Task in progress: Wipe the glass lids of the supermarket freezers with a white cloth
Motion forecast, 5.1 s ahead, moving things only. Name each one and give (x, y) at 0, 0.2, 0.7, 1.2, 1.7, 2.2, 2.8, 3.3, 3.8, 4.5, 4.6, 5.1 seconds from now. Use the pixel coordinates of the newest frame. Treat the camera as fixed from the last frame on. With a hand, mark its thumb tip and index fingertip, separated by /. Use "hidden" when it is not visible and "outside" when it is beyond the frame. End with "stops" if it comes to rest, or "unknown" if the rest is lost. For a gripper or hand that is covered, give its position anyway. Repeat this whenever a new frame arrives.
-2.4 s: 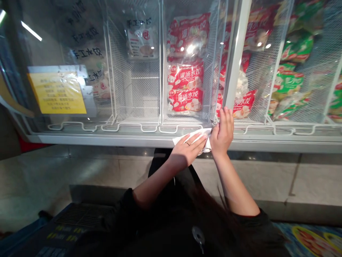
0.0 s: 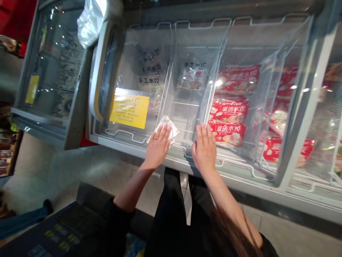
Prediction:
white cloth: (166, 131) (173, 125) (166, 106) (174, 91) (172, 75) (181, 72) (191, 50) (200, 53) (221, 44) (198, 54) (191, 67) (183, 55)
left hand: (169, 140)/(172, 126) (176, 136)/(180, 122) (170, 118)/(171, 104) (176, 101)/(180, 88) (175, 84)/(180, 70) (182, 83)/(191, 70) (193, 58)/(199, 46) (200, 63)/(209, 53) (223, 52)/(230, 42) (200, 66)/(209, 49) (192, 78)/(206, 63) (184, 66)/(193, 53)
right hand: (197, 142)/(196, 124) (189, 127)/(188, 111) (189, 120)/(190, 103) (191, 119)/(193, 100) (199, 85)/(200, 64) (197, 88)/(195, 70) (202, 88)/(206, 68) (202, 87)/(211, 64) (229, 87)/(249, 67) (218, 85)/(222, 66) (216, 82)/(219, 64) (191, 69)/(195, 54)

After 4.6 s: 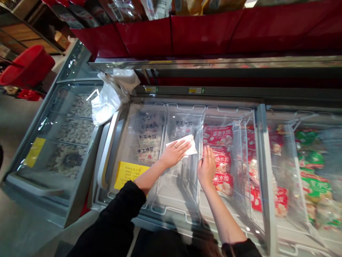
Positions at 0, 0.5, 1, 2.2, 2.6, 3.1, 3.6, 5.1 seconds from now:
white cloth: (183, 146) (176, 135) (179, 126) (170, 126) (163, 124) (157, 125) (149, 133) (146, 127)
left hand: (185, 154)/(194, 145) (178, 144)/(183, 135) (183, 133)/(185, 124) (172, 134)/(174, 124) (165, 131)/(168, 122) (158, 132)/(164, 124) (150, 140)/(158, 132) (148, 133)/(152, 124)
right hand: (203, 158)/(203, 145) (184, 147)/(185, 135) (188, 150)/(187, 139) (184, 147)/(188, 137) (174, 142)/(176, 131) (171, 139)/(174, 128) (169, 141)/(171, 129) (168, 141)/(169, 131)

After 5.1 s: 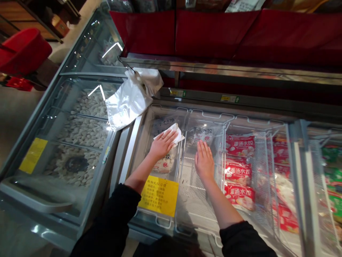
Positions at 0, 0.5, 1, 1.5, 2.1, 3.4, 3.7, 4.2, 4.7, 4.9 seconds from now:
white cloth: (172, 135) (185, 128) (193, 121) (203, 129) (189, 139) (176, 162) (170, 143) (177, 175) (189, 186) (194, 184)
left hand: (174, 142)/(178, 132) (189, 136)/(192, 127) (197, 130)/(199, 120) (207, 137)/(210, 127) (193, 148)/(194, 137) (177, 172)/(183, 161) (172, 152)/(176, 141) (178, 186)/(185, 175) (167, 189)/(171, 175) (165, 191)/(169, 177)
right hand: (198, 153)/(197, 142) (198, 153)/(196, 141) (200, 152)/(201, 138) (220, 157)/(223, 144) (215, 156)/(217, 145) (199, 170)/(196, 155) (209, 193)/(212, 177) (209, 194)/(210, 178) (197, 195)/(201, 179) (186, 186)/(190, 171)

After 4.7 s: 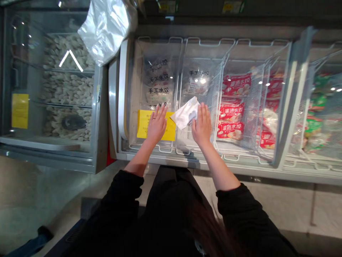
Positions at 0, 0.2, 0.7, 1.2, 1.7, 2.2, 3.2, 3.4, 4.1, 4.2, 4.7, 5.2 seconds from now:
white cloth: (186, 114) (190, 113) (198, 110) (194, 103) (188, 98) (192, 93) (194, 122) (176, 137) (179, 143) (186, 145) (196, 149) (200, 152)
left hand: (165, 120)/(168, 107) (164, 124)/(166, 112) (164, 124)/(165, 113) (164, 123)/(166, 112) (164, 124)/(167, 112) (164, 123)/(166, 109) (163, 124)/(166, 112) (164, 124)/(167, 112) (154, 143)/(158, 132) (154, 143)/(158, 132) (153, 142)/(158, 132) (150, 144)/(154, 134)
right hand: (193, 119)/(197, 105) (183, 116)/(186, 103) (189, 114)/(191, 103) (186, 107)/(187, 94) (179, 104)/(179, 90) (185, 96)/(187, 84) (184, 125)/(187, 112) (167, 142)/(167, 129) (170, 147)/(172, 134) (179, 146)/(182, 134) (187, 150)/(195, 139) (191, 152)/(198, 140)

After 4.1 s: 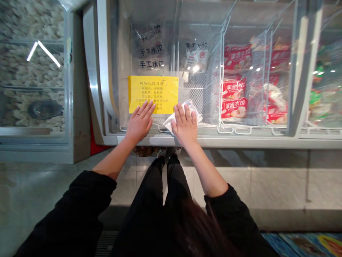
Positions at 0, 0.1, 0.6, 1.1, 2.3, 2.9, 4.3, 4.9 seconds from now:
white cloth: (183, 117) (192, 118) (204, 123) (209, 125) (160, 118) (153, 98) (164, 81) (147, 92)
left hand: (152, 119)/(156, 105) (152, 119)/(156, 105) (151, 119)/(155, 105) (147, 121)/(150, 108) (132, 124)/(137, 110) (131, 124)/(138, 112) (132, 126)/(137, 111) (118, 121)/(115, 107)
right hand: (172, 122)/(174, 107) (182, 121)/(185, 107) (193, 125)/(201, 111) (198, 126)/(205, 112) (151, 124)/(149, 110) (142, 106)/(141, 93) (154, 88)/(154, 74) (137, 102)/(138, 85)

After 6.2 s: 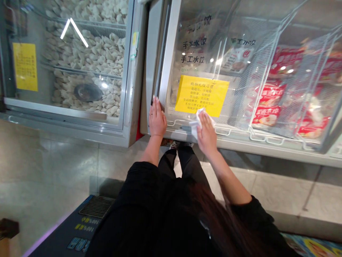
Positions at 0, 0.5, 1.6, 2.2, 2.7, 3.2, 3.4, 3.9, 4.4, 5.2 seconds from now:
white cloth: (201, 125) (200, 137) (216, 138) (197, 134) (163, 129) (157, 117) (156, 116) (156, 107) (157, 94) (160, 68)
left hand: (161, 114)/(158, 98) (162, 111)/(158, 97) (191, 140)/(189, 127) (168, 143)/(164, 129) (140, 130)/(146, 116) (140, 131)/(145, 116) (141, 120)/(150, 106) (141, 108)/(148, 94) (136, 94)/(142, 78) (138, 67)/(138, 47)
right hand: (197, 127)/(197, 113) (194, 142)/(194, 130) (206, 145)/(208, 132) (194, 145)/(187, 133) (160, 143)/(153, 131) (149, 126)/(149, 113) (149, 129)/(149, 116) (150, 114)/(152, 102) (152, 103)/(152, 90) (153, 75)/(156, 66)

